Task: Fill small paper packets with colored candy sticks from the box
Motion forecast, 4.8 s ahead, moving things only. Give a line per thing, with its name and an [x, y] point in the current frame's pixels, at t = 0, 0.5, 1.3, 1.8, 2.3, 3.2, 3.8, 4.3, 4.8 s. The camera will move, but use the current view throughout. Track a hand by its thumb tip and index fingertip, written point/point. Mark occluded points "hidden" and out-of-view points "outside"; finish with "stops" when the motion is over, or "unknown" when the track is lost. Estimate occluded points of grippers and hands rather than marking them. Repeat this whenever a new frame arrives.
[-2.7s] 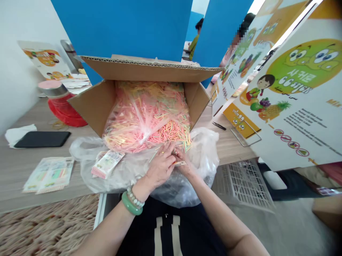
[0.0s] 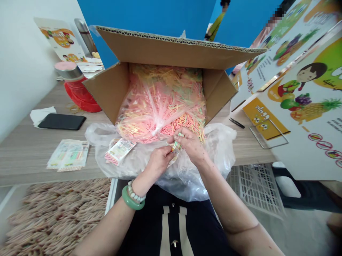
small printed candy packet: [173, 155] [175, 151] [178, 144] [133, 163] [75, 150] [77, 157] stops
small printed candy packet: [120, 150] [120, 150] [120, 150] [120, 150] [120, 150] [135, 169] [196, 173] stops
left hand: [175, 154]/[168, 159] [178, 149]/[174, 156] [177, 140]/[177, 142] [131, 160]/[135, 162] [75, 148]/[71, 142] [136, 167]/[139, 162] [194, 171]/[199, 176] [201, 168]/[204, 170] [202, 167]/[204, 170]
right hand: [175, 137]/[175, 138] [176, 138]/[176, 141] [183, 144]/[185, 148] [151, 171]/[151, 173] [126, 159]/[120, 151] [144, 175]/[132, 174] [207, 147]/[200, 146] [210, 145]/[204, 144] [202, 140]/[200, 138]

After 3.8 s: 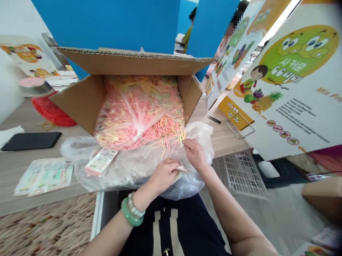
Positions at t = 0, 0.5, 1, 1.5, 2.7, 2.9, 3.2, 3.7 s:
small printed candy packet: [181, 171] [185, 173] [184, 172] [186, 172] [185, 173] [186, 173] [189, 168] [169, 155]
small bunch of candy sticks: hidden hidden hidden hidden [174, 139] [177, 139] [180, 130] [174, 137]
left hand: [177, 170]/[182, 173] [186, 167]/[189, 167] [186, 165]/[189, 168] [186, 165]/[189, 168] [187, 165]/[190, 166] [186, 165]/[189, 167] [187, 164]/[188, 166] [162, 155]/[167, 156]
right hand: [187, 146]/[181, 145] [191, 144]/[187, 143] [185, 140]/[183, 139] [186, 142]/[181, 136] [179, 136]/[176, 134] [180, 134]/[176, 132] [178, 131]/[177, 132] [170, 142]/[169, 142]

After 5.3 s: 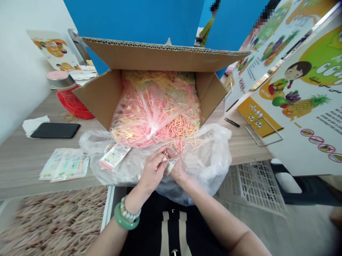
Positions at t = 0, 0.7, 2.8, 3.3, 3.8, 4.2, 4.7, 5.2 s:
small printed candy packet: [169, 166] [148, 165] [151, 162] [147, 157] [160, 159] [166, 165] [163, 162] [162, 163]
small bunch of candy sticks: [174, 154] [177, 149] hidden hidden hidden [178, 149] [175, 150] [166, 154]
left hand: [167, 160]/[170, 164] [154, 164]/[156, 165] unknown
right hand: [160, 157]/[164, 158] [175, 148]/[174, 149] [159, 155]/[159, 156] [160, 157]/[156, 157] unknown

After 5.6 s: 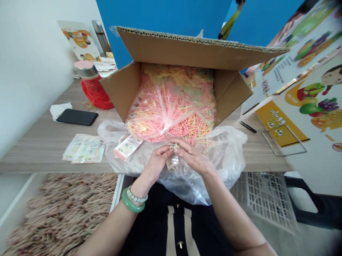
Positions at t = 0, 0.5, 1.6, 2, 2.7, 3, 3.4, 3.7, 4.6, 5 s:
small printed candy packet: [173, 158] [177, 148] [97, 145] [86, 149] stops
small printed candy packet: [128, 147] [128, 147] [128, 147] [128, 147] [123, 136] [107, 137] [117, 145] [140, 161] [212, 174] [209, 176]
left hand: [178, 150]/[176, 154] [174, 154]/[175, 150] [87, 142]/[85, 137] [115, 140]/[118, 144] [117, 139]/[116, 141] [99, 133]/[95, 136] [103, 141]/[96, 145] [136, 154]/[128, 155] [211, 173]/[209, 177] [210, 171]/[210, 173]
right hand: [175, 148]/[170, 144] [178, 153]/[182, 159] [131, 155]/[128, 149] [135, 155]/[131, 153] [129, 160]/[119, 153] [129, 161]/[117, 153] [131, 154]/[126, 151] [144, 162]/[144, 161] [214, 145]/[207, 142] [213, 145]/[206, 142]

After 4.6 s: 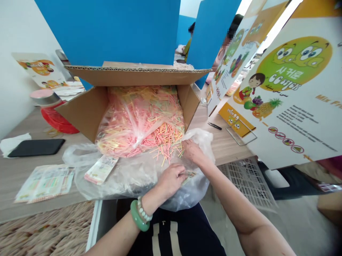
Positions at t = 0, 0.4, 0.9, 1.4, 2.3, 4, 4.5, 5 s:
small printed candy packet: [188, 176] [188, 178] [187, 177] [186, 177] [186, 178] [186, 182] [177, 188] [165, 169]
small bunch of candy sticks: hidden hidden hidden hidden hidden hidden [171, 150] [181, 138]
left hand: [186, 176]/[184, 180] [187, 174]/[188, 176] [186, 173]/[186, 176] [186, 172]/[185, 175] [185, 173]/[184, 176] [184, 180]/[186, 181] [180, 182]/[180, 184] [165, 163]/[166, 164]
right hand: [187, 149]/[182, 147] [186, 149]/[181, 147] [185, 146]/[181, 146] [181, 147]/[178, 149] [179, 149]/[177, 147] [175, 157]/[173, 157] [175, 150]/[174, 150] [178, 142]/[177, 142]

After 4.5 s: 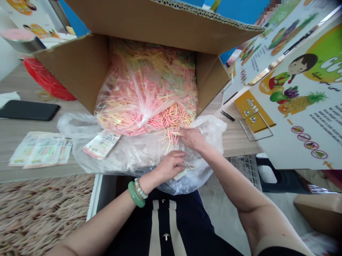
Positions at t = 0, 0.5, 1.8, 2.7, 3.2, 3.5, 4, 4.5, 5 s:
small printed candy packet: [181, 173] [170, 153] [178, 154] [177, 156] [173, 159] [173, 159] [187, 149] [186, 150] [168, 142]
small bunch of candy sticks: [177, 134] [192, 123] [188, 123] [177, 139] [187, 130] [187, 131] [190, 134] [190, 142] [189, 135]
left hand: [183, 168]/[183, 170] [170, 146]/[172, 148] [173, 152]/[178, 150] [171, 156]/[177, 152] [171, 154]/[177, 151] [171, 154]/[176, 151] [185, 148]/[186, 150] [187, 148]/[191, 149] [174, 140]/[170, 138]
right hand: [182, 134]/[180, 135] [188, 126]/[186, 126] [183, 126]/[183, 123] [180, 141]/[179, 140] [183, 132]/[182, 134] [185, 131]/[183, 129] [185, 136]/[183, 134] [184, 140]/[182, 138] [186, 135]/[185, 136]

